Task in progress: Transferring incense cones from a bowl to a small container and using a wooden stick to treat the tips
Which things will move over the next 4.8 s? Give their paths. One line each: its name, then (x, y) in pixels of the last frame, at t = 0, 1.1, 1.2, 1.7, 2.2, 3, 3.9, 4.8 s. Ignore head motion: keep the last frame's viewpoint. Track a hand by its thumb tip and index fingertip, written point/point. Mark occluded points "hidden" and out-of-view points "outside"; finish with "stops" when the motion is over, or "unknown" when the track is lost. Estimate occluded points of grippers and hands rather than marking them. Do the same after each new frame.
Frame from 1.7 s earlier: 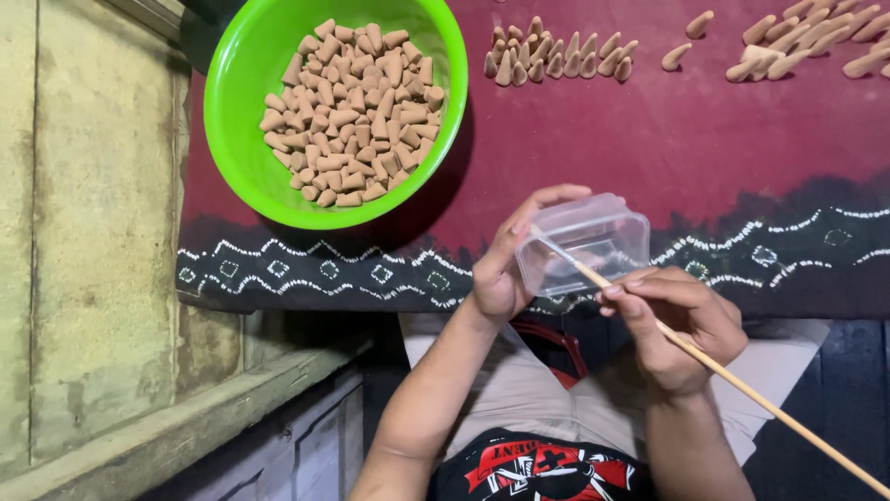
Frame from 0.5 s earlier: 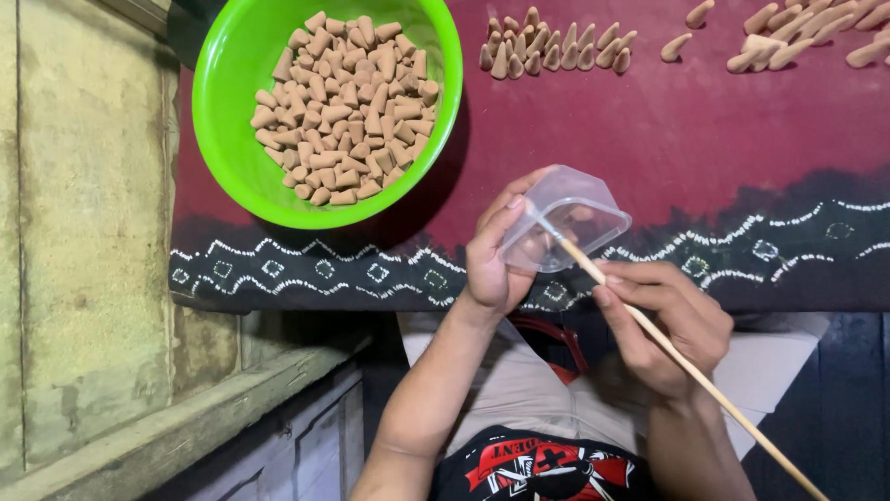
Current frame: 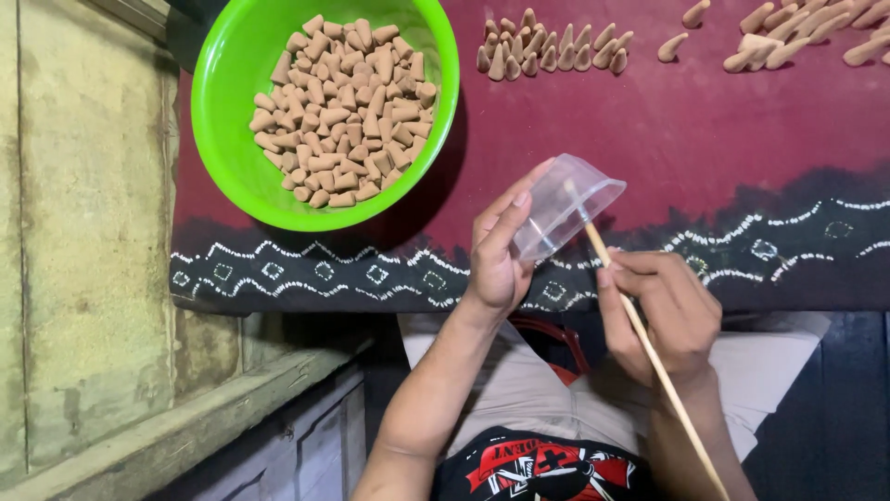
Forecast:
small clear plastic container: (567, 207) (564, 205) (564, 208) (571, 228) (557, 228) (281, 38) (332, 62) (600, 214)
long wooden paintbrush: (649, 348) (652, 352) (651, 355) (711, 350) (705, 359) (513, 148) (488, 198) (722, 353)
left hand: (527, 197)/(547, 164) (520, 191)/(540, 161) (519, 192)/(541, 163) (532, 202)/(564, 187) (511, 197)/(549, 185) (256, 14)/(287, 9) (312, 37)/(338, 19) (566, 151)/(610, 166)
right hand: (606, 268)/(618, 280) (596, 273)/(602, 283) (590, 271)/(595, 281) (606, 261)/(606, 281) (600, 268)/(603, 291) (368, 93)/(390, 119) (359, 134)/(377, 159) (669, 249)/(666, 260)

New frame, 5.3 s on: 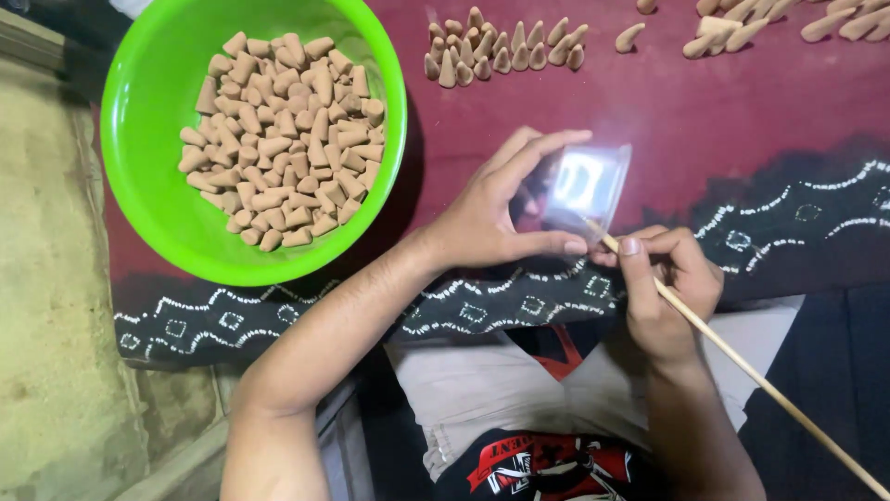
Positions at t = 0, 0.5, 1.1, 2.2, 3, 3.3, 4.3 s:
small clear plastic container: (585, 188) (531, 167) (537, 176) (534, 186) (534, 183) stops
long wooden paintbrush: (723, 347) (651, 298) (619, 311) (642, 320) (588, 327) (588, 329) (602, 328)
left hand: (578, 250)/(583, 134) (533, 194)/(532, 112) (540, 191)/(572, 147) (536, 196)/(575, 156) (536, 193)/(573, 148) stops
right hand: (627, 235)/(632, 258) (572, 235)/(591, 235) (574, 240)/(570, 226) (561, 240)/(568, 241) (557, 223)/(569, 255) (538, 228)/(549, 253) (561, 228)/(574, 252)

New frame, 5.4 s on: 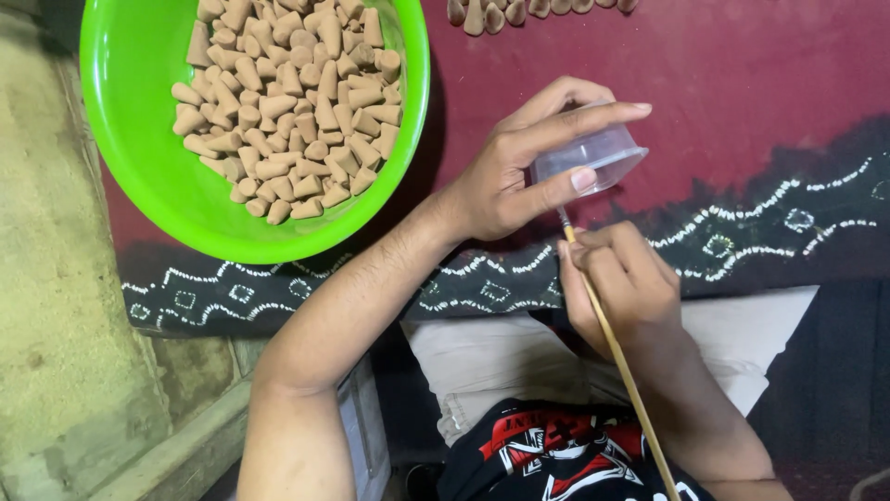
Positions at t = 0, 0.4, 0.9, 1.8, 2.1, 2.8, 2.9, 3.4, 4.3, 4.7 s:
small clear plastic container: (588, 154) (587, 157) (583, 153) (587, 155) (588, 152) (590, 162) (589, 166) stops
long wooden paintbrush: (609, 334) (611, 335) (639, 335) (635, 338) (622, 322) (587, 344) (608, 351) (628, 367) (605, 364) (615, 364)
left hand: (587, 173)/(635, 111) (587, 171)/(635, 112) (585, 170)/(630, 111) (589, 173)/(632, 99) (587, 175)/(614, 68) (590, 181)/(628, 105) (590, 182)/(628, 105) (590, 186)/(628, 109) (591, 189)/(630, 119) (595, 192)/(634, 121)
right hand: (571, 236)/(586, 271) (572, 237)/(587, 269) (592, 226)/(610, 256) (595, 218)/(595, 226) (615, 241)/(596, 225) (575, 249)/(566, 250) (591, 258)/(574, 250) (609, 265)/(590, 263) (602, 268)/(589, 281) (607, 267)/(601, 288)

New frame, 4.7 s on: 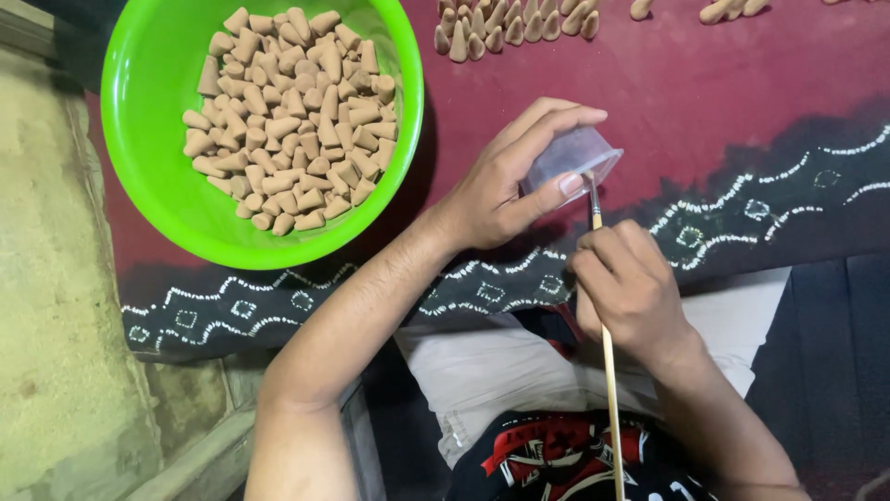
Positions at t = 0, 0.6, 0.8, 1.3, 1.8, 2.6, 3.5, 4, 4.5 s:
long wooden paintbrush: (608, 344) (617, 344) (628, 339) (624, 326) (667, 311) (709, 227) (676, 247) (661, 242) (651, 248)
left hand: (576, 181)/(604, 122) (576, 181)/(604, 122) (577, 181)/(606, 122) (575, 180)/(604, 124) (572, 181)/(591, 103) (576, 192)/(586, 108) (579, 192)/(587, 109) (575, 187)/(580, 100) (567, 184)/(577, 100)
right hand: (592, 254)/(588, 276) (597, 250)/(582, 270) (606, 249)/(586, 254) (602, 243)/(581, 240) (615, 231)/(595, 252) (677, 204)/(656, 189) (664, 221)/(648, 208) (662, 221)/(657, 207) (652, 222)/(648, 207)

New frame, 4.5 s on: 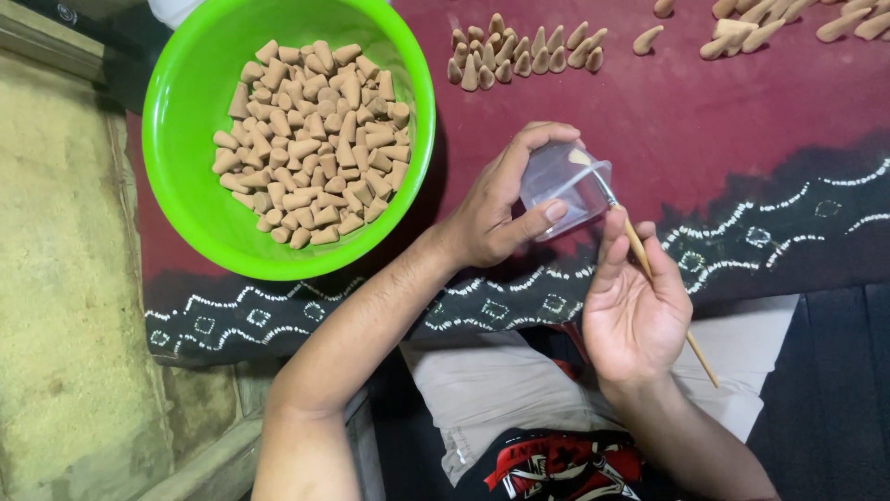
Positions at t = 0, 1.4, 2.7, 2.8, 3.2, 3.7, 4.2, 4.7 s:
long wooden paintbrush: (648, 271) (693, 270) (654, 246) (664, 260) (678, 255) (693, 258) (676, 269) (688, 252)
left hand: (564, 210)/(574, 133) (567, 229)/(564, 118) (568, 233)/(550, 130) (567, 234)/(549, 130) (568, 230)/(549, 128) (566, 227)/(546, 127) (566, 226)/(547, 127) (569, 234)/(550, 133)
right hand: (649, 246)/(644, 232) (643, 234)/(621, 232) (641, 218)/(629, 212) (634, 222)/(621, 217) (647, 218)/(636, 214) (654, 218)/(639, 214) (637, 216)/(622, 214) (655, 217)/(640, 214)

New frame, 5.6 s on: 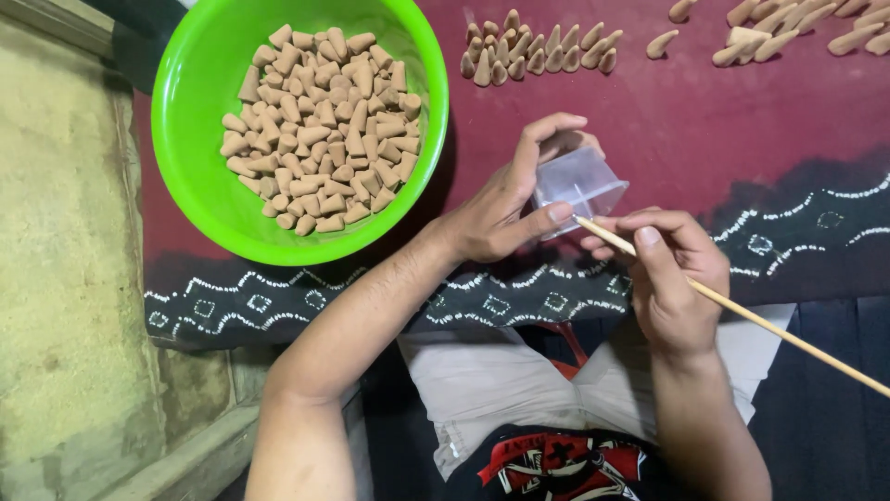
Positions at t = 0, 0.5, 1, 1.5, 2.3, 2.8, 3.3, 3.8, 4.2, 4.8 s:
small clear plastic container: (577, 189) (578, 183) (582, 187) (601, 188) (727, 180) (745, 174) (749, 170) (750, 169) (751, 174) (783, 165)
long wooden paintbrush: (716, 296) (700, 336) (667, 351) (741, 346) (810, 339) (794, 315) (814, 315) (789, 323) (795, 313) (874, 315)
left hand: (571, 209)/(582, 125) (578, 210)/(585, 130) (580, 211)/(584, 130) (588, 206)/(600, 129) (708, 193)/(720, 116) (736, 190)/(727, 119) (743, 190)/(732, 119) (743, 187)/(738, 119) (744, 191)/(736, 119) (772, 183)/(784, 96)
right hand: (646, 229)/(632, 222) (621, 248)/(617, 240) (617, 263)/(613, 259) (669, 263)/(667, 260) (764, 251)/(759, 259) (774, 253)/(778, 272) (796, 256)/(792, 274) (771, 264)/(765, 275) (771, 243)/(767, 259) (823, 198)/(826, 199)

